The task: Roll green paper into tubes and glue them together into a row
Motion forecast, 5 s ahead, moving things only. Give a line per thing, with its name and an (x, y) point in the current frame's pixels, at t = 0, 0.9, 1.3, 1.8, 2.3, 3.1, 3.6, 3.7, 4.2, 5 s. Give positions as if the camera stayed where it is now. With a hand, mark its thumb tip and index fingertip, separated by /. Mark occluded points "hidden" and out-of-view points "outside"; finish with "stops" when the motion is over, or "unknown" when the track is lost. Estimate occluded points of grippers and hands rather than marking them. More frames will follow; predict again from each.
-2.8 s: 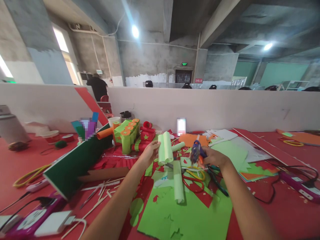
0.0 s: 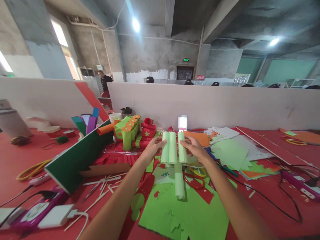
glued pair of light green paper tubes: (169, 147) (169, 147) (169, 146) (167, 140) (165, 140) (167, 144) (167, 149) (167, 149) (166, 146) (167, 145)
light green paper tube: (182, 147) (181, 148) (180, 146) (179, 140) (177, 140) (178, 144) (176, 148) (175, 148) (175, 146) (175, 145)
left hand: (168, 141)/(166, 140) (168, 141)/(166, 140) (168, 140)/(167, 138) (174, 146)/(169, 133) (175, 147)/(168, 134) (168, 144)/(166, 140) (168, 148)/(166, 144) (168, 149)/(166, 146) (165, 154)/(166, 147) (162, 145)/(163, 146)
right hand: (180, 141)/(179, 138) (179, 143)/(178, 139) (180, 141)/(179, 137) (180, 143)/(179, 135) (178, 146)/(177, 136) (177, 139)/(179, 136) (176, 144)/(177, 140) (176, 145)/(176, 141) (177, 149)/(175, 144) (173, 171)/(173, 160)

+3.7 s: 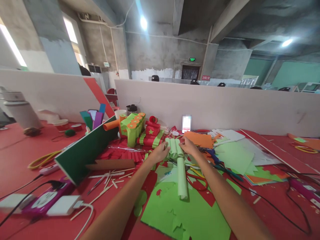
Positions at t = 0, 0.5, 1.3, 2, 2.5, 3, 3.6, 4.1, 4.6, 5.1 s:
light green paper tube: (182, 178) (182, 178) (181, 178) (185, 163) (184, 163) (186, 166) (193, 158) (198, 150) (197, 162) (189, 197)
green paper sheet with star cutouts: (195, 212) (195, 212) (195, 212) (199, 208) (197, 209) (194, 211) (189, 214) (184, 206) (187, 212) (183, 217)
left hand: (172, 148)/(170, 145) (169, 153)/(170, 146) (166, 144)/(167, 145) (184, 159)/(181, 152) (179, 190)/(187, 177) unknown
right hand: (179, 145)/(180, 140) (180, 149)/(179, 144) (176, 171)/(176, 159) (182, 154)/(182, 149) (181, 153)/(183, 148) (183, 154)/(183, 147) (194, 148)/(191, 138) (199, 138)/(197, 135) (194, 147)/(189, 142) (180, 184)/(170, 174)

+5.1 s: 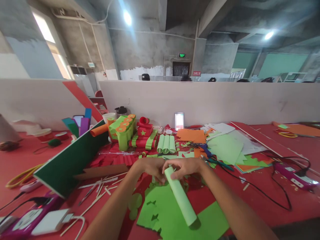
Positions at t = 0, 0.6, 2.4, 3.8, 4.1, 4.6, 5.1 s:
blue hot glue gun: (203, 147) (203, 147) (204, 137) (192, 135) stops
light green paper tube: (180, 195) (180, 170) (162, 147) (167, 149) stops
green paper sheet with star cutouts: (178, 213) (170, 207) stops
left hand: (166, 186)/(165, 182) (165, 172)/(166, 172) (169, 141)/(168, 143) (170, 142)/(169, 139) stops
right hand: (172, 182)/(163, 174) (175, 156)/(171, 152) (207, 145)/(208, 144) (188, 139)/(190, 144) (187, 140)/(192, 146) stops

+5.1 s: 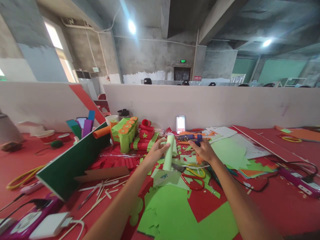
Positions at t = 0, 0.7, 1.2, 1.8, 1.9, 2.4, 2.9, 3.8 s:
blue hot glue gun: (194, 138) (193, 138) (192, 138) (186, 147) (187, 145) (186, 146) (186, 149) (189, 142)
right hand: (189, 143)/(195, 150) (189, 143)/(194, 150) (188, 143)/(194, 150) (185, 152)/(190, 156) (186, 151)/(192, 156) (186, 151)/(193, 156) (186, 154)/(193, 158) (188, 146)/(194, 151)

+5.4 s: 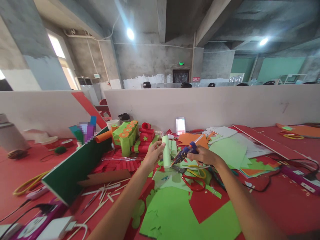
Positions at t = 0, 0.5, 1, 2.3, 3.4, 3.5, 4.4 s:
blue hot glue gun: (186, 151) (193, 148) (209, 139) (209, 149) stops
light green paper tube: (166, 151) (165, 150) (166, 151) (171, 157) (181, 147) (181, 148) hidden
left hand: (167, 144)/(165, 144) (164, 142)/(164, 143) (166, 142)/(167, 143) (173, 146)/(174, 148) (160, 157)/(166, 148) (160, 157)/(166, 148) (160, 157)/(165, 151)
right hand: (187, 158)/(192, 160) (198, 164)/(199, 158) (206, 147)/(210, 149) (181, 151)/(179, 150) (178, 140)/(181, 143) (178, 140)/(181, 143) unknown

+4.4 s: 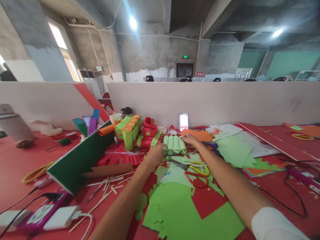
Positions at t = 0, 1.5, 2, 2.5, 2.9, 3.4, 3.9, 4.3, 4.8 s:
glued pair of light green paper tubes: (168, 144) (170, 145) (171, 148) (170, 150) (170, 151) (173, 147) (171, 146) stops
light green paper tube: (177, 144) (181, 145) (181, 148) (181, 151) (181, 152) (183, 149) (180, 147) stops
left hand: (162, 153)/(168, 146) (176, 149)/(173, 139) (179, 150)/(173, 138) (178, 147)/(174, 137) (177, 147)/(174, 138) (178, 148)/(173, 139) (179, 148)/(175, 140) (173, 142)/(169, 139) (168, 142)/(166, 141)

